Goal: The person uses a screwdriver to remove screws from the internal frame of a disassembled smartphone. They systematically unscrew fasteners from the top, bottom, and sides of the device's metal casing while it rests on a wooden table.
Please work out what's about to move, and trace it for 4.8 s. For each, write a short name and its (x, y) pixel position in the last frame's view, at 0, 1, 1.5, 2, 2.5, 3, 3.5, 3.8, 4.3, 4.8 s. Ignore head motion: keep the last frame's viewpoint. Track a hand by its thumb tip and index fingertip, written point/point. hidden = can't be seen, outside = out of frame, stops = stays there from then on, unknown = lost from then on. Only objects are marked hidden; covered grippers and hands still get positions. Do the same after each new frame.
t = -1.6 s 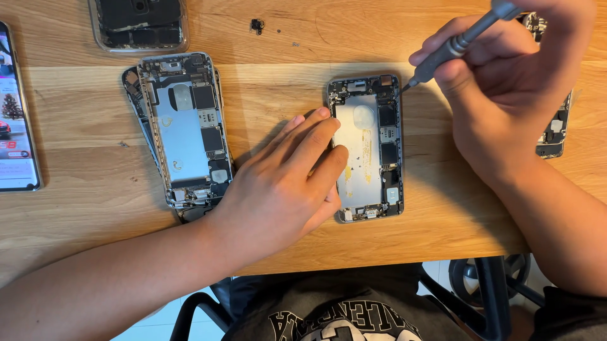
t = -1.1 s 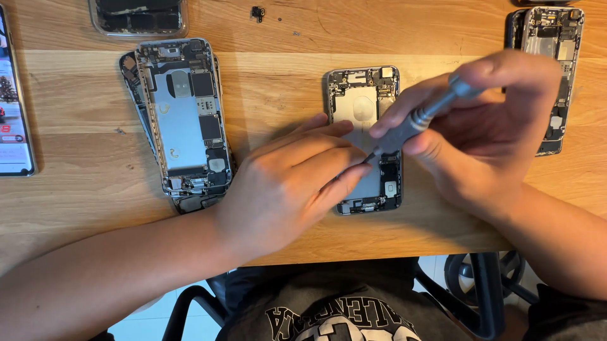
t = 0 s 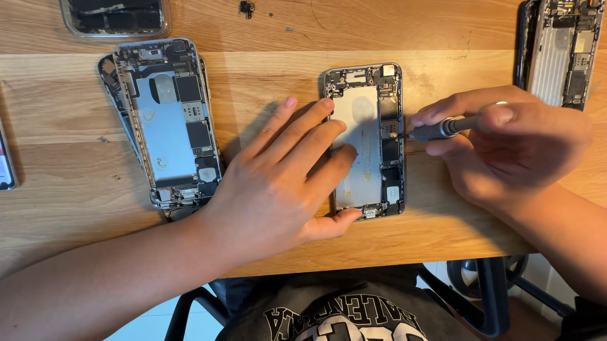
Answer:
gray precision screwdriver: (449, 127) (444, 135) (443, 128) (438, 126) (435, 132) (439, 125) (449, 121) (450, 139) (455, 133) (443, 128)
left hand: (357, 208)/(343, 154) (356, 209)/(344, 154) (355, 208)/(344, 156) (355, 210)/(343, 155) (355, 208)/(343, 155) (356, 209)/(344, 156) (357, 208)/(343, 157) (375, 191)/(360, 168) (368, 169)/(358, 172) (370, 224)/(363, 195)
right hand: (439, 132)/(489, 112) (450, 151)/(485, 134) (431, 137)/(490, 116) (429, 149)/(477, 115) (437, 135)/(464, 127) (422, 141)/(481, 113) (452, 124)/(497, 105) (430, 161)/(515, 110) (436, 151)/(519, 107) (425, 150)/(496, 101)

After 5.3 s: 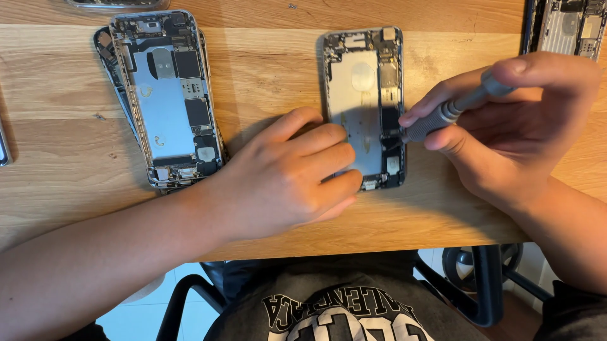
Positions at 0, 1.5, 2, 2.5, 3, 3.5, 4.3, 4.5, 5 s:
gray precision screwdriver: (450, 111) (416, 163) (411, 166) (410, 165) (406, 165) (409, 161) (430, 135) (432, 127) (447, 116)
open smartphone casing with yellow glue residue: (365, 109) (361, 83) (360, 83) (359, 83) (359, 83) (359, 82) (358, 82) (358, 82) (360, 87)
left hand: (361, 173)/(335, 179) (354, 156)/(338, 158) (348, 158)/(340, 155) (348, 161)/(341, 156) (347, 163)/(338, 155) (348, 163)/(341, 155) (351, 159)/(344, 152) (369, 175)/(355, 156) (351, 120)/(348, 131)
right hand: (431, 132)/(506, 82) (406, 195)/(435, 173) (424, 175)/(426, 176) (407, 199)/(437, 174) (424, 177)/(426, 177) (409, 180)/(432, 168) (422, 159)/(481, 115) (422, 147)/(490, 108) (432, 135)/(506, 93)

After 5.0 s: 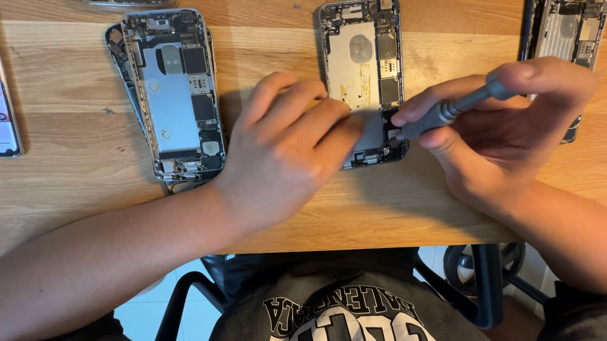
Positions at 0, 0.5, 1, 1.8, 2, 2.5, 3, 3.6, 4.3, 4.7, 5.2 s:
gray precision screwdriver: (448, 110) (403, 147) (404, 146) (400, 152) (399, 159) (391, 169) (394, 162) (392, 153) (414, 139) (395, 158) (394, 171)
left hand: (354, 114)/(351, 126) (345, 135)/(330, 155) (335, 132)/(328, 153) (343, 139)/(334, 151) (335, 142)/(331, 152) (350, 161)/(331, 157) (335, 160)/(336, 156) (359, 164)/(339, 153) (355, 136)/(346, 149) (339, 136)/(340, 144) (335, 137)/(333, 150)
right hand: (433, 129)/(504, 86) (414, 172)/(426, 142) (413, 162)/(428, 144) (396, 178)/(427, 150) (396, 185)/(409, 165) (399, 184)/(403, 183) (392, 189)/(409, 172) (390, 170)/(406, 159) (421, 162)/(448, 134) (404, 176)/(410, 168) (397, 200)/(404, 190)

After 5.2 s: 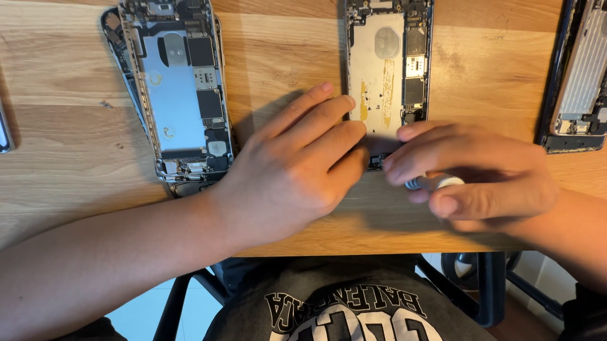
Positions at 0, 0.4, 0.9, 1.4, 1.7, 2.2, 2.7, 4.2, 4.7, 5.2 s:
gray precision screwdriver: (417, 182) (421, 186) (421, 170) (411, 173) (434, 158) (471, 141) (433, 156) (452, 169) (447, 173) (448, 162)
left hand: (353, 141)/(350, 155) (354, 150)/(359, 156) (371, 158)/(357, 170) (365, 162)/(349, 174) (362, 165)/(359, 165) (381, 157)/(374, 161) (373, 149)/(361, 157) (364, 149)/(361, 157) (376, 164)/(367, 164) (376, 158)/(367, 167)
right hand: (418, 211)/(430, 204) (435, 218)/(437, 209) (420, 188)/(443, 181) (407, 187)/(425, 186) (442, 179)/(472, 152) (456, 164)/(538, 127) (446, 184)/(455, 154) (447, 196)/(484, 172) (462, 190)/(467, 190) (446, 183)/(474, 170)

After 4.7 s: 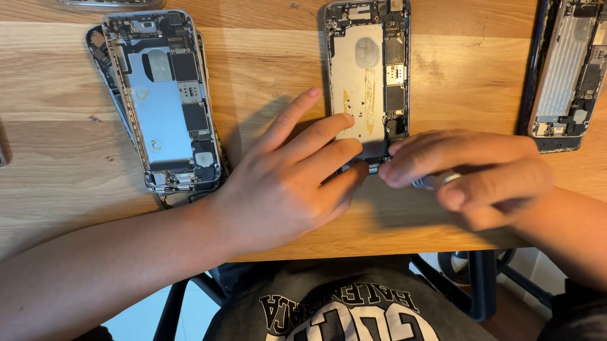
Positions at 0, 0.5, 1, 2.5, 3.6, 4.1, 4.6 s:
gray precision screwdriver: (425, 180) (427, 169) (425, 167) (498, 80) (372, 162) stops
left hand: (359, 171)/(350, 172) (359, 167)/(350, 175) (360, 177)/(355, 175) (375, 96)/(370, 93) (308, 135)/(327, 133) (308, 132)/(327, 132) (315, 133)/(327, 130)
right hand: (440, 196)/(442, 197) (427, 189)/(450, 178) (421, 190)/(451, 176) (459, 107)/outside (367, 163)/(386, 162) (371, 183)/(378, 174) (351, 179)/(375, 167)

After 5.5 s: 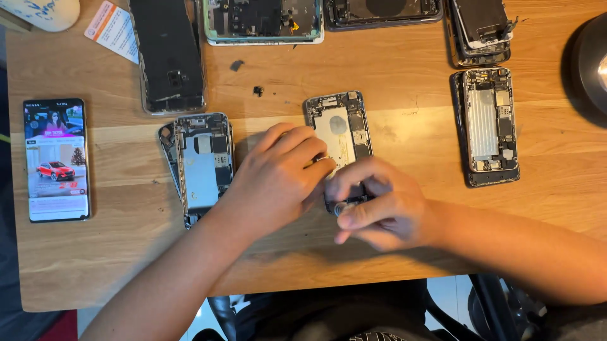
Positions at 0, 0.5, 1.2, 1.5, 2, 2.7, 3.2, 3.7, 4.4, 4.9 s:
gray precision screwdriver: (341, 208) (335, 202) (337, 197) (335, 195) (337, 195) (380, 147) (356, 182) (349, 191) (348, 200) (344, 198)
left hand: (316, 182)/(323, 173) (314, 171)/(316, 170) (317, 175)/(320, 168) (321, 169)/(314, 170) (310, 170)/(313, 170) (343, 178)/(336, 176) (320, 160)/(317, 166) (311, 161)/(309, 171) stops
right hand: (336, 236)/(345, 221) (341, 205)/(338, 210) (345, 207)/(343, 196) (342, 205)/(345, 192) (340, 199)/(345, 189) (376, 158)/(412, 128) (358, 184)/(369, 170) (355, 192)/(356, 190) (350, 224)/(355, 209) (351, 204)/(352, 201)

